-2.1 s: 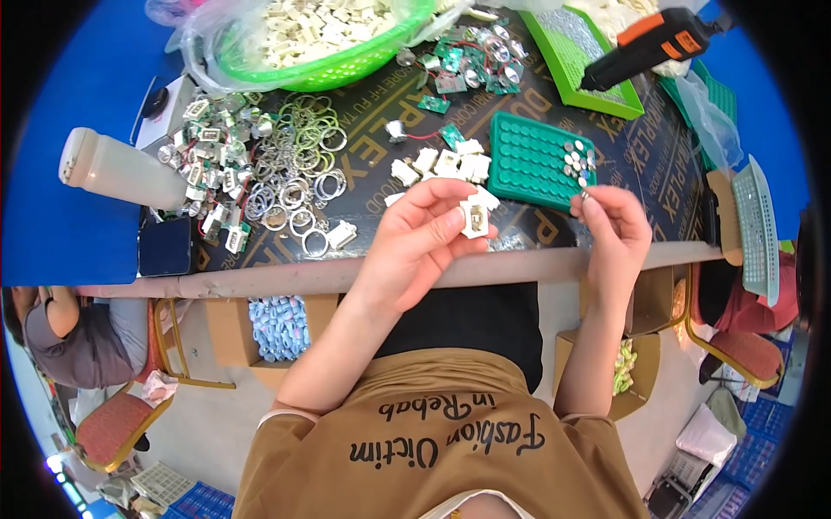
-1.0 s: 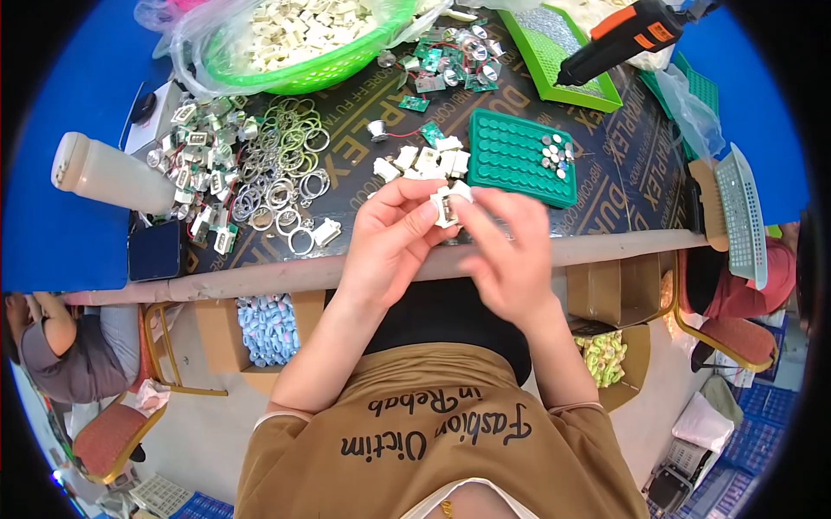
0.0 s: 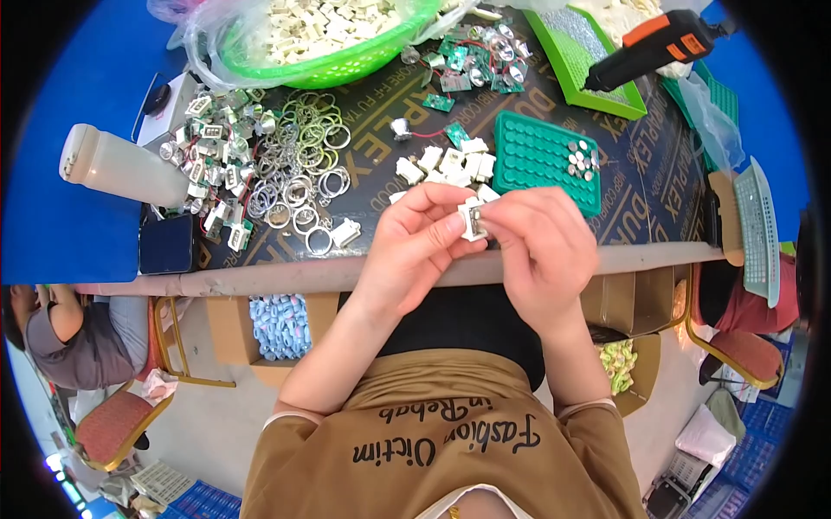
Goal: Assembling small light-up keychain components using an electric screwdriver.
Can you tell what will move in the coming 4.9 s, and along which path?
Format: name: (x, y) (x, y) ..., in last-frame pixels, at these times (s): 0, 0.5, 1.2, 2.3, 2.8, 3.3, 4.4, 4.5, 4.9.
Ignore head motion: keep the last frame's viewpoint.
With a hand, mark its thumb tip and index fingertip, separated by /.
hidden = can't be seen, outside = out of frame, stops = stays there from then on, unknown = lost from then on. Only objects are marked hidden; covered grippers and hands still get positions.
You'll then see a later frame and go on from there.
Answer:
white plastic battery housing: (473, 219) (475, 212) (484, 232) (370, 234) hidden hidden (357, 220) stops
white plastic battery housing: hidden hidden hidden (393, 223) (397, 218) (451, 232) (454, 204) (466, 211) (458, 226)
green circuit board with wired LED: (456, 134) (456, 134) (456, 134) (456, 133) (471, 120) stops
left hand: (454, 217)/(465, 192) (455, 211)/(468, 188) (474, 230)/(483, 212) (365, 241)/(376, 224) (403, 223)/(398, 185) (440, 224)/(441, 182) (440, 216)/(454, 187) (448, 215)/(462, 192) (445, 220)/(475, 191)
right hand: (496, 222)/(496, 213) (494, 217)/(496, 209) (488, 225)/(487, 203) (464, 125)/(461, 118) (476, 103)/(474, 94) (606, 184)/(606, 175) (459, 429)/(466, 398) (457, 453)/(452, 415) (486, 428)/(485, 398)

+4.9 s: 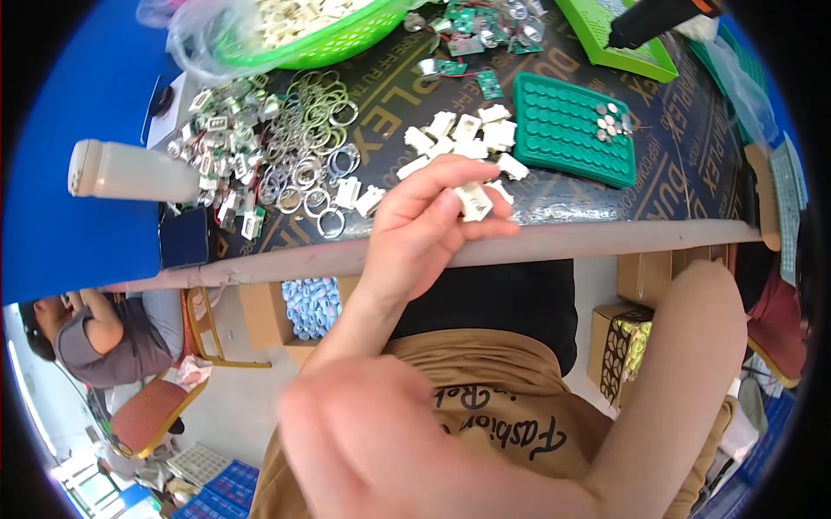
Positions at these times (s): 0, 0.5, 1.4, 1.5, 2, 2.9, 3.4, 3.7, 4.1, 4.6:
silver button battery: hidden hidden hidden hidden (621, 126) (473, 188) hidden hidden hidden hidden
silver button battery: hidden hidden hidden hidden hidden hidden (599, 133) (596, 132) (515, 196) (474, 201)
left hand: (455, 196)/(487, 162) (450, 190)/(476, 149) (465, 203)/(477, 172) (468, 203)/(481, 172) (460, 204)/(472, 184) (448, 187)/(462, 160) (452, 192)/(464, 173) (447, 198)/(460, 178) (448, 195)/(465, 165) (454, 200)/(464, 172)
right hand: (481, 442)/(480, 411) (519, 202)/(507, 184) (502, 218)/(499, 206) (503, 215)/(501, 205) (634, 137)/(636, 128) (482, 228)/(480, 187) (616, 150)/(613, 133) (615, 141)/(615, 133) (536, 197)/(532, 190) (502, 197)/(493, 191)

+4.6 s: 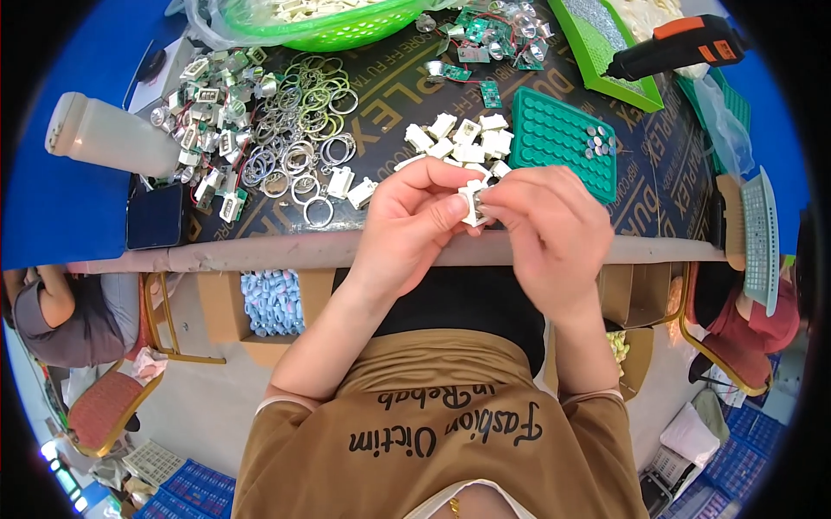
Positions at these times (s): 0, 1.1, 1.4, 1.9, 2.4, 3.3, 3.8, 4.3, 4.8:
white plastic battery housing: (474, 202) (485, 221) (481, 221) (387, 213) (380, 210) (365, 204) stops
white plastic battery housing: (496, 143) (496, 143) (496, 143) (495, 143) (494, 164) (485, 184) (485, 192) stops
silver button battery: hidden hidden hidden hidden hidden (573, 166) (488, 191) hidden hidden
silver button battery: hidden hidden hidden hidden hidden hidden hidden (594, 138) (528, 180)
left hand: (458, 200)/(470, 174) (480, 218)/(488, 204) (474, 221)/(484, 207) (378, 222)/(391, 205) (424, 212)/(430, 185) (459, 178)/(483, 152) (470, 189)/(487, 163) stops
right hand: (505, 202)/(501, 195) (490, 212)/(484, 186) (485, 214)/(480, 194) (496, 168)/(495, 149) (504, 176)/(511, 152) (584, 171)/(585, 163) (511, 209)/(506, 190) (604, 145)/(604, 136) (547, 180)/(558, 172)

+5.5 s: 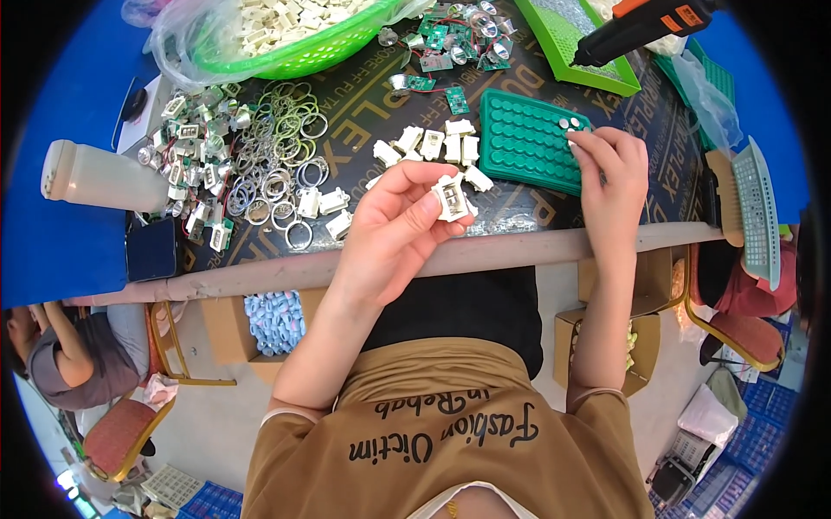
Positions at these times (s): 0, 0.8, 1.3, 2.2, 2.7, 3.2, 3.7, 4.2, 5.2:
white plastic battery housing: (451, 197) (446, 200) (454, 216) (453, 238) (354, 230) (340, 226) stops
white plastic battery housing: hidden hidden hidden hidden (467, 201) (482, 229) (456, 193) (458, 196) (459, 201)
silver button battery: (571, 138) (456, 199) hidden hidden hidden hidden hidden hidden hidden
left hand: (430, 199)/(447, 170) (430, 200)/(447, 171) (448, 213)/(462, 187) (445, 240)/(459, 219) (348, 240)/(364, 214) (476, 241)/(485, 201) (438, 192)/(461, 164) (437, 193)/(464, 166) (441, 200)/(466, 171)
right hand: (579, 152)/(575, 135) (483, 211)/(474, 199) (480, 210)/(480, 197) (468, 226)/(466, 207) (467, 219)/(483, 195) (508, 235)/(508, 215) (571, 125)/(571, 122) (483, 216)/(476, 198) (579, 129)/(578, 122)

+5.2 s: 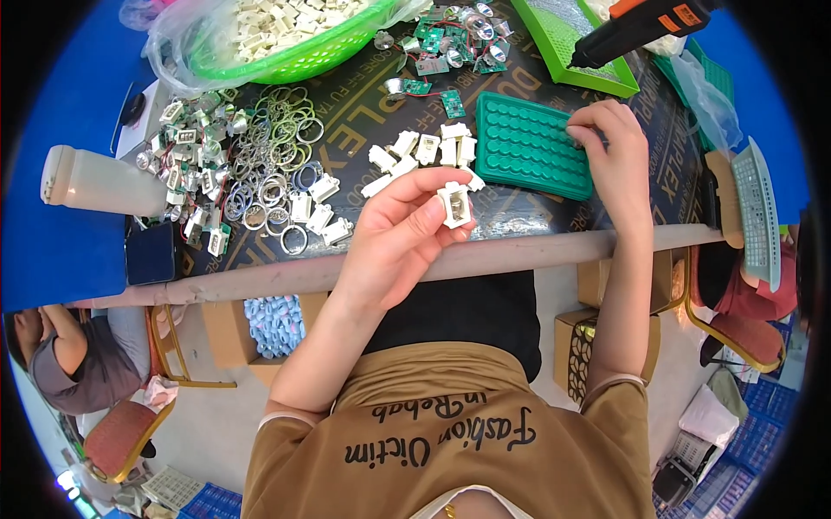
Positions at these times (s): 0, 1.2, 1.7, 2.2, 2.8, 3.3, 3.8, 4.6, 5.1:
white plastic battery housing: (454, 205) (453, 200) (452, 200) (447, 204) (449, 217) (457, 224) (372, 235) (311, 228) (311, 228)
white plastic battery housing: (474, 180) (474, 180) (474, 180) (474, 180) (474, 180) (474, 180) (474, 180) (472, 239) (462, 212)
silver button battery: hidden hidden (576, 135) (458, 202) hidden hidden hidden hidden hidden
left hand: (435, 205)/(461, 175) (431, 200)/(457, 173) (432, 198)/(456, 169) (427, 202)/(450, 175) (446, 213)/(459, 187) (452, 226)/(468, 201) (367, 259)/(391, 232) (437, 238)/(456, 217) (440, 202)/(464, 184)
right hand: (577, 131)/(576, 123) (586, 120)/(586, 115) (579, 122)/(581, 118) (474, 212)/(478, 201) (476, 215)/(477, 206) (463, 225)/(454, 185) (509, 181)/(509, 170) (481, 247)/(485, 236) (603, 148)/(601, 138)

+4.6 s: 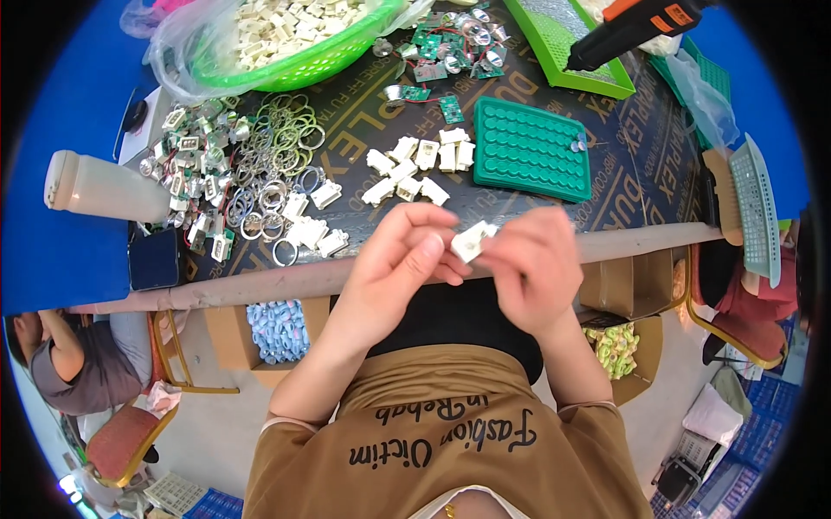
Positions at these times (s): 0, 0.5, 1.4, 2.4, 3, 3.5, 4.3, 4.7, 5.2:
white plastic battery housing: (473, 241) (463, 215) (455, 213) (455, 214) (454, 214) (451, 213) (453, 212) (455, 221) (467, 235)
silver button battery: hidden hidden (576, 139) (576, 139) (576, 139) (576, 139) (481, 215) (461, 224) hidden
left hand: (438, 241)/(457, 220) (441, 206)/(464, 189) (439, 209)/(456, 180) (437, 212)/(456, 185) (437, 210)/(455, 184) (427, 207)/(447, 183) (433, 208)/(454, 183) (444, 218)/(460, 192) (459, 237)/(478, 211)
right hand: (482, 250)/(485, 238) (600, 151)/(598, 140) (483, 222)/(477, 207) (582, 144)/(583, 140) (477, 218)/(474, 206) (469, 263)/(466, 207) (497, 217)/(499, 206) (488, 233)/(482, 222) (472, 231)/(460, 207)

